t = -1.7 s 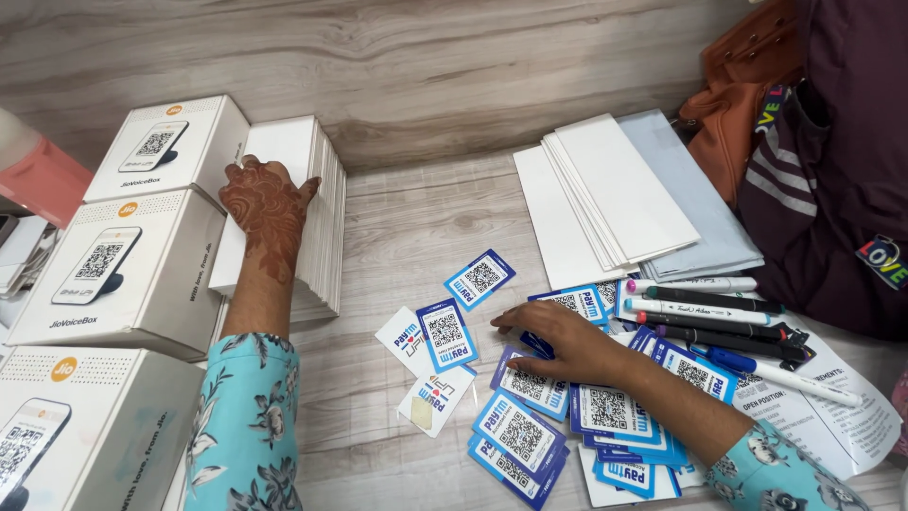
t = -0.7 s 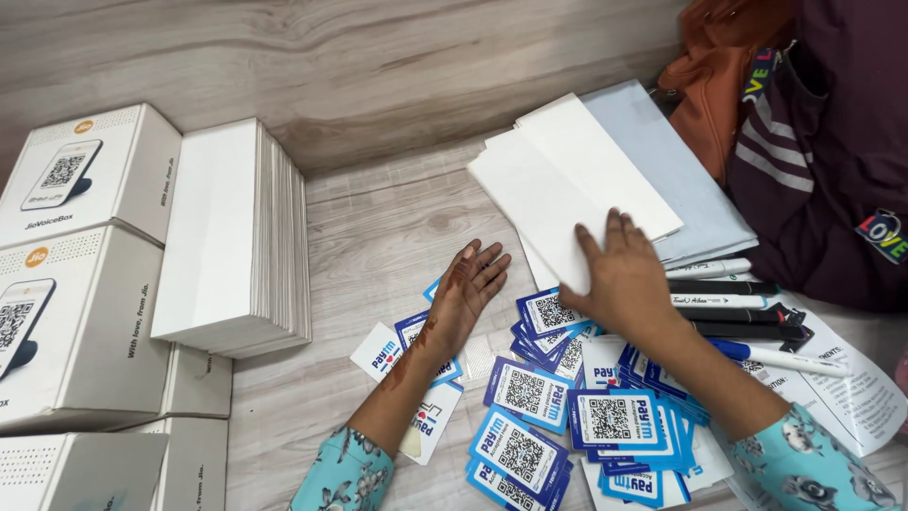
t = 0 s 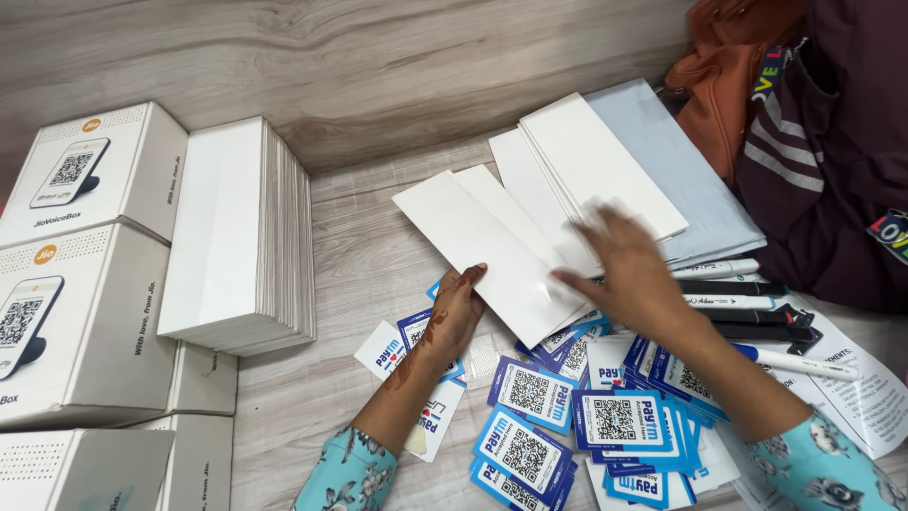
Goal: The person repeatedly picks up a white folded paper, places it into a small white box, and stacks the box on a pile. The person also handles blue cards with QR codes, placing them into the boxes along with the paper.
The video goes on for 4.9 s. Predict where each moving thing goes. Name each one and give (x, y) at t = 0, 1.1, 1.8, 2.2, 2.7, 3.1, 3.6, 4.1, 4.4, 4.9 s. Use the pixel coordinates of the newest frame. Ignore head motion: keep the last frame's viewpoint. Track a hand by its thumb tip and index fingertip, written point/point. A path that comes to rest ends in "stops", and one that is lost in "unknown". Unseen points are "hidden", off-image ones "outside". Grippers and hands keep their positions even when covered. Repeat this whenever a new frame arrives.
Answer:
bunch of white envelopes: (494, 255) (463, 209) (568, 318) (503, 264) (540, 257) (537, 234) (274, 202) (225, 225) (220, 227) (221, 235)
left hand: (481, 264)/(487, 262) (475, 256)/(461, 250) (596, 402)/(472, 247) (573, 351)/(488, 209) (576, 366)/(514, 223) (571, 362)/(492, 221) (331, 220)/(245, 200) (285, 219)/(212, 221) (279, 210)/(223, 178) (246, 357)/(294, 280)
right hand: (553, 280)/(574, 222) (533, 309)/(553, 241) (542, 377)/(535, 347) (537, 384)/(528, 265) (536, 404)/(517, 337) (533, 398)/(513, 303) (519, 399)/(490, 326) (520, 395)/(494, 328) stops

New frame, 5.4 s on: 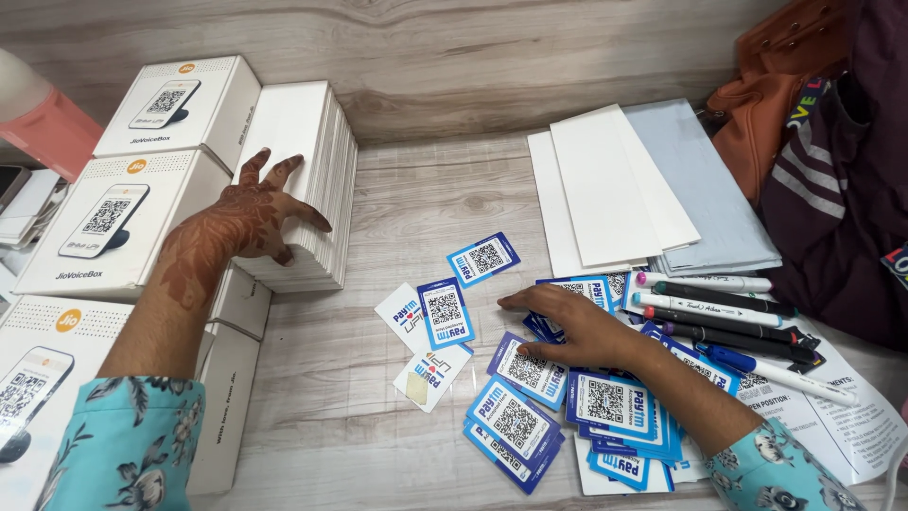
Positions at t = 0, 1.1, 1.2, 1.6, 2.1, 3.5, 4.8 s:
bunch of white envelopes: (621, 185) (621, 185) (621, 185) (621, 185) (614, 173) (563, 195) (548, 205)
left hand: (282, 271)/(323, 232) (315, 271)/(340, 227) (362, 272)/(380, 223) (539, 267)/(524, 216) (539, 245)/(529, 221) (504, 215)/(506, 219) (507, 217)/(503, 229)
right hand: (520, 356)/(502, 307) (518, 340)/(506, 298) (533, 308)/(529, 266) (581, 259)/(612, 212) (634, 233)/(678, 187) (654, 200)/(649, 178) (630, 227)/(631, 200)

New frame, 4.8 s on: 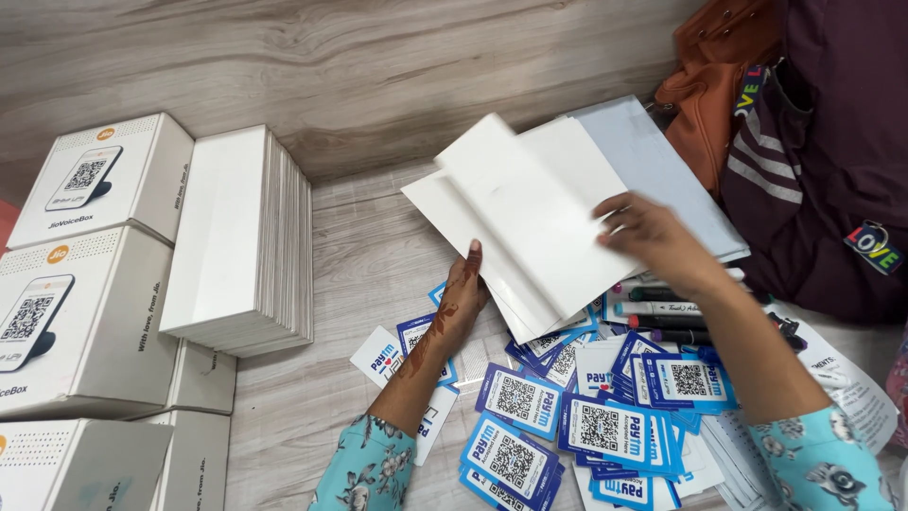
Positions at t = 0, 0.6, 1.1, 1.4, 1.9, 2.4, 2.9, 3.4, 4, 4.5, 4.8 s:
bunch of white envelopes: (516, 233) (504, 252) (527, 220) (509, 227) (444, 225) (421, 252) (440, 236) (225, 217) (218, 226) stops
left hand: (477, 245)/(475, 254) (494, 254)/(494, 252) (491, 248)/(493, 260) (497, 246)/(514, 250) (509, 264)/(386, 180) (471, 353)/(416, 227) (478, 349)/(390, 244) (295, 221)/(227, 238) (279, 228)/(200, 228) (304, 223)/(239, 190) (492, 274)/(464, 241)
right hand: (600, 241)/(597, 213) (621, 240)/(658, 199) (614, 215)/(614, 203) (537, 270)/(547, 221) (460, 316)/(463, 262) (457, 378)/(441, 268) (464, 370)/(451, 269) (456, 344)/(446, 274) (457, 340)/(445, 288) (459, 326)/(453, 287) (530, 263)/(544, 205)

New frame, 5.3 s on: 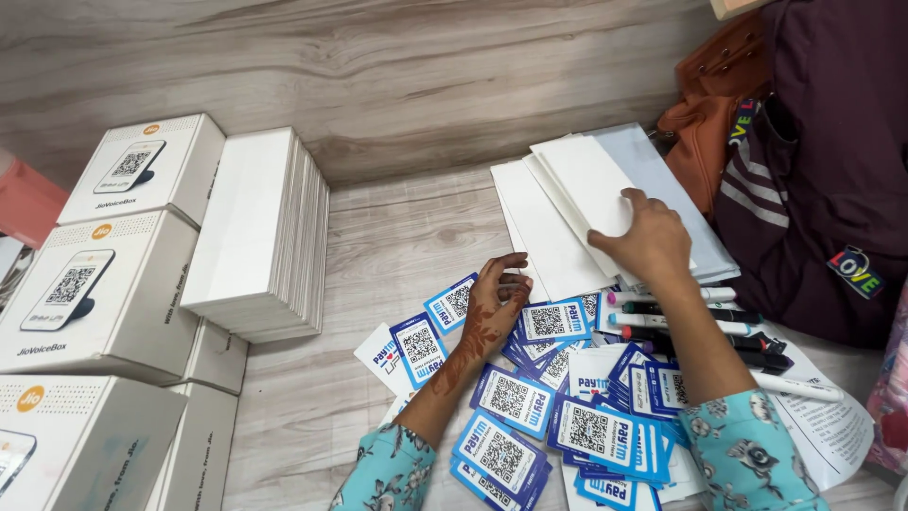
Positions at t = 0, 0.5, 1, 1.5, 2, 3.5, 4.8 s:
bunch of white envelopes: (593, 202) (524, 149) (509, 204) (510, 220) (299, 160) (237, 215) (240, 209)
left hand: (533, 280)/(528, 257) (500, 253)/(490, 207) (506, 315)/(487, 190) (509, 324)/(488, 208) (352, 171)/(274, 175) (290, 193)/(242, 201) (440, 211)/(431, 189)
right hand: (590, 242)/(630, 195) (557, 226)/(572, 173) (490, 343)/(494, 230) (490, 349)/(481, 269) (470, 346)/(463, 267) (467, 353)/(457, 307) (511, 268)/(521, 228)

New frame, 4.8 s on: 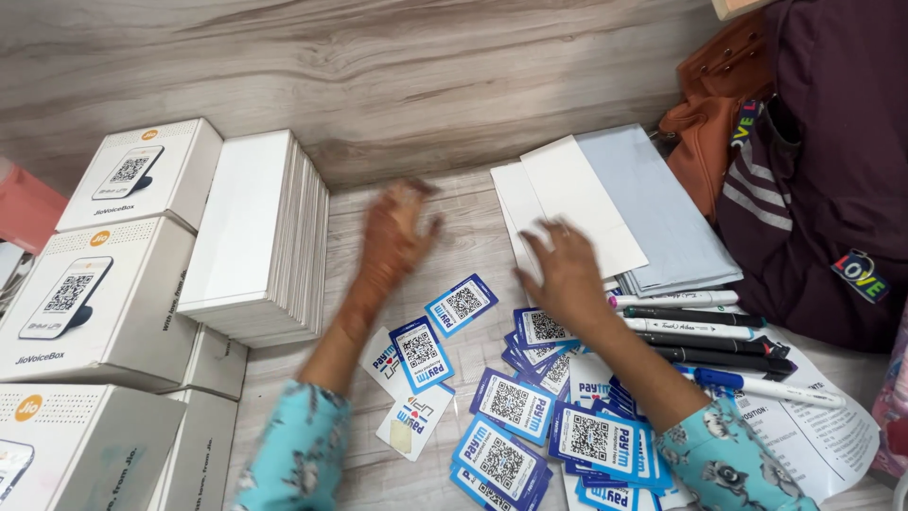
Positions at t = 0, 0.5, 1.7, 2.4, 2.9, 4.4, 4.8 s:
bunch of white envelopes: (582, 206) (541, 228) (490, 229) (448, 231) (498, 218) (553, 216) (509, 253)
left hand: (440, 217)/(430, 194) (506, 258)/(481, 240) (477, 245)/(497, 252) (485, 250)/(489, 253) (507, 286)/(507, 270) (521, 260)/(478, 214) (512, 263)/(463, 208)
right hand: (511, 274)/(521, 234) (509, 294)/(530, 247) (509, 290)/(518, 236) (494, 325)/(496, 252) (502, 270)/(544, 208) (536, 263)/(567, 238) (525, 259)/(522, 232)

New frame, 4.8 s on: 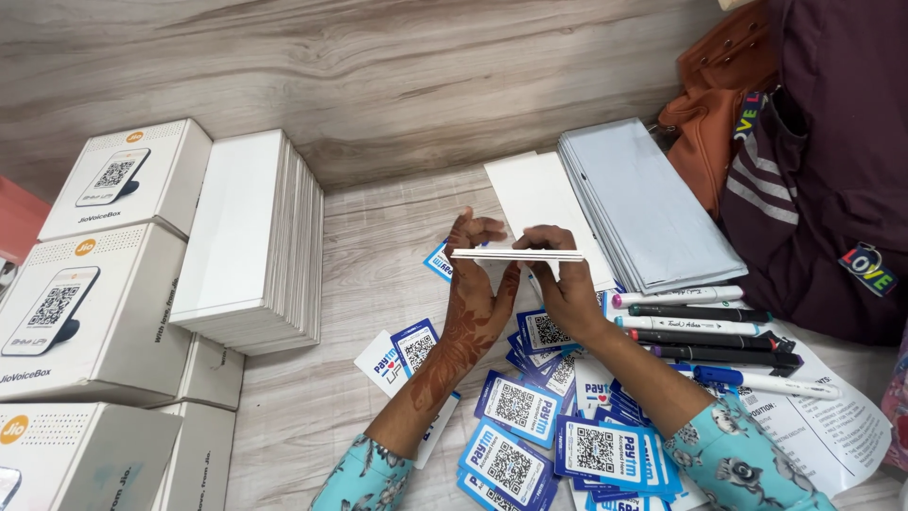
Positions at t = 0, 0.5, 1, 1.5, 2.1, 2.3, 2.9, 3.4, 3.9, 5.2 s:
bunch of white envelopes: (516, 257) (500, 220) (499, 226) (521, 216) (270, 196) (235, 218) stops
bunch of white envelopes: (546, 213) (546, 213) (546, 213) (546, 213) (546, 213) (546, 213) (546, 213) (546, 213) (550, 215) (506, 201)
left hand: (518, 267)/(468, 211) (564, 283)/(440, 216) (535, 307)/(474, 190) (538, 322)/(479, 194) (331, 209)/(256, 189) (298, 207)/(220, 198) (289, 209)/(233, 206) (527, 266)/(512, 230) (530, 262)/(501, 226) (554, 261)/(459, 198)
right hand: (530, 261)/(528, 234) (515, 303)/(521, 270) (491, 362)/(482, 266) (493, 368)/(478, 330) (464, 364)/(454, 283) (466, 368)/(454, 296) (469, 361)/(456, 292) (589, 238)/(613, 195) (536, 271)/(572, 225) (528, 287)/(533, 273)

